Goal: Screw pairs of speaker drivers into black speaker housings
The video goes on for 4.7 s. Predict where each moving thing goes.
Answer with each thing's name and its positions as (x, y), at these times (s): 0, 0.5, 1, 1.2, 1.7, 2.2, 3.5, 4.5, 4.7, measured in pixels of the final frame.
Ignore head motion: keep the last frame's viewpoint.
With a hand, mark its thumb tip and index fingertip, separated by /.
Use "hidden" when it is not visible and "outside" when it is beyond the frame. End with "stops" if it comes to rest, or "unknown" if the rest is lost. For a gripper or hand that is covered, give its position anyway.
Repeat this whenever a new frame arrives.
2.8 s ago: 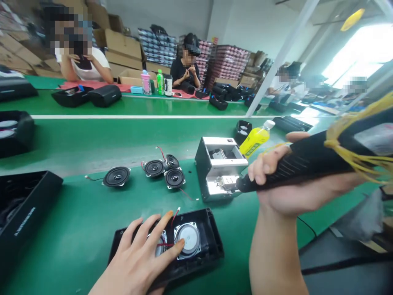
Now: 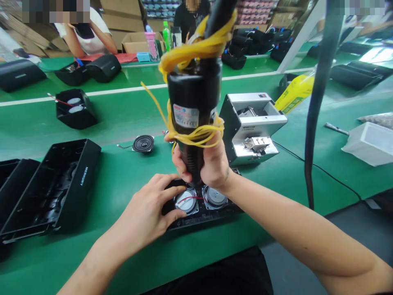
black electric screwdriver with yellow bands: (193, 119) (183, 129) hidden outside outside hidden (186, 125) (175, 132) (179, 133)
black speaker housing with two drivers fitted: (200, 203) (200, 203) (200, 203) (200, 203) (200, 203) (200, 203) (203, 206) (207, 204) (208, 202)
left hand: (183, 208)/(187, 191) (181, 206)/(187, 190) (179, 205)/(184, 188) (175, 214)/(180, 193) (177, 222)/(176, 190) (190, 228)/(189, 190) (198, 212)/(181, 185) (195, 209)/(182, 181) (194, 208)/(180, 188)
right hand: (211, 130)/(181, 149) (201, 147)/(179, 159) unknown

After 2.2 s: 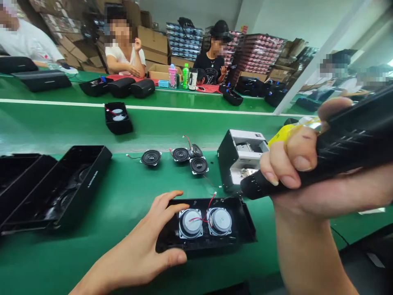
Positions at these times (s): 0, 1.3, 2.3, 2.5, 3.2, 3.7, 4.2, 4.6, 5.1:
black electric screwdriver with yellow bands: (344, 147) (199, 158) (190, 161) (192, 162) (381, 140) (340, 135) outside (339, 195) (306, 195)
black speaker housing with two drivers fitted: (206, 224) (195, 228) (200, 226) (202, 225) (201, 221) stops
left hand: (181, 249)/(186, 209) (191, 233)/(179, 203) (189, 229)/(180, 199) (188, 229)/(177, 206) (180, 214)/(176, 194) (204, 248)/(221, 217) (199, 238)/(213, 219) (199, 237)/(214, 218) (200, 241)/(214, 220)

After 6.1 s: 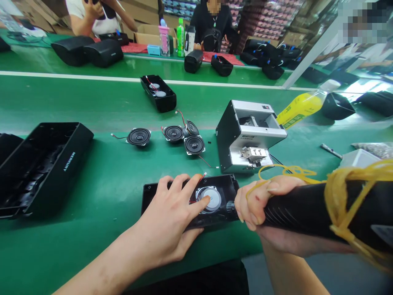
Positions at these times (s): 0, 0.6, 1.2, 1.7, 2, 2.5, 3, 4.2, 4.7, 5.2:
black electric screwdriver with yellow bands: (332, 211) outside outside hidden (316, 198) (271, 195) (267, 198) (373, 187) outside outside
left hand: (199, 223)/(209, 203) (197, 219)/(209, 201) (197, 220)/(209, 201) (190, 227)/(205, 201) (188, 227)/(204, 201) (191, 225)/(205, 201) (189, 226)/(204, 201) (190, 228)/(204, 203) (191, 225)/(204, 201) (181, 221)/(205, 199)

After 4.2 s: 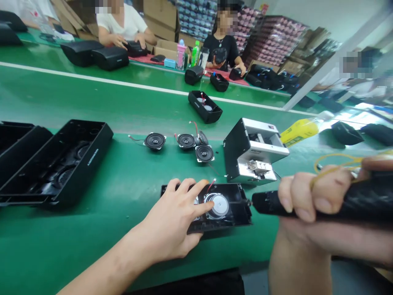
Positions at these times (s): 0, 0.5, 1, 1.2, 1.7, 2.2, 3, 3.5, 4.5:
black electric screwdriver with yellow bands: (356, 197) outside outside outside outside outside (294, 207) (283, 210) outside
left hand: (198, 231)/(213, 208) (199, 229)/(213, 207) (190, 223)/(215, 204) (190, 222)/(213, 203) (186, 223)/(210, 203) (179, 222)/(199, 203) (184, 229)/(198, 207) (187, 230)/(199, 206) (181, 223)/(198, 204)
right hand: outside/(377, 164) outside/(337, 128) outside/(339, 132) outside/(343, 127) outside/(333, 132) unknown

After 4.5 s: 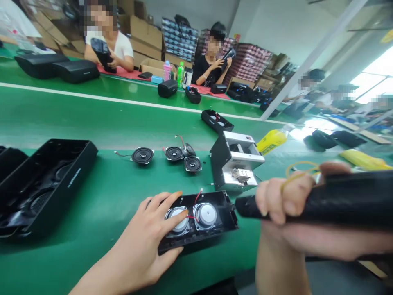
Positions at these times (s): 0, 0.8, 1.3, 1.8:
black electric screwdriver with yellow bands: (338, 201) (324, 146) (353, 172) (241, 225)
left hand: (172, 239)/(188, 216) (169, 235)/(187, 213) (162, 243)/(177, 212) (170, 256)/(180, 214)
right hand: outside/(330, 164) (356, 155)/(286, 139) outside/(332, 144) (271, 268)/(262, 195)

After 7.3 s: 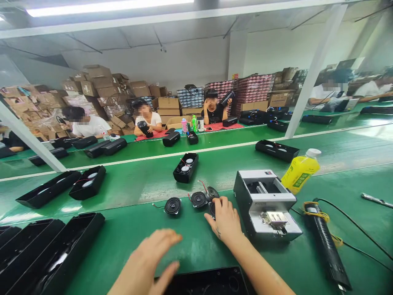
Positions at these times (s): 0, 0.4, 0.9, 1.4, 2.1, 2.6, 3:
speaker driver with red wire: (173, 206) (175, 206) (163, 208) (153, 234) (159, 279) outside outside
speaker driver with red wire: (214, 208) (217, 214) (211, 213) (217, 236) (231, 240) outside outside
left hand: (173, 259)/(180, 238) (183, 213)/(183, 200) (163, 207)/(161, 204) (157, 240)/(155, 222) outside/(149, 264) outside outside
right hand: (209, 214)/(212, 204) (215, 220)/(209, 207) (214, 213)/(223, 218) (220, 238)/(210, 227) (234, 249)/(225, 224) outside outside

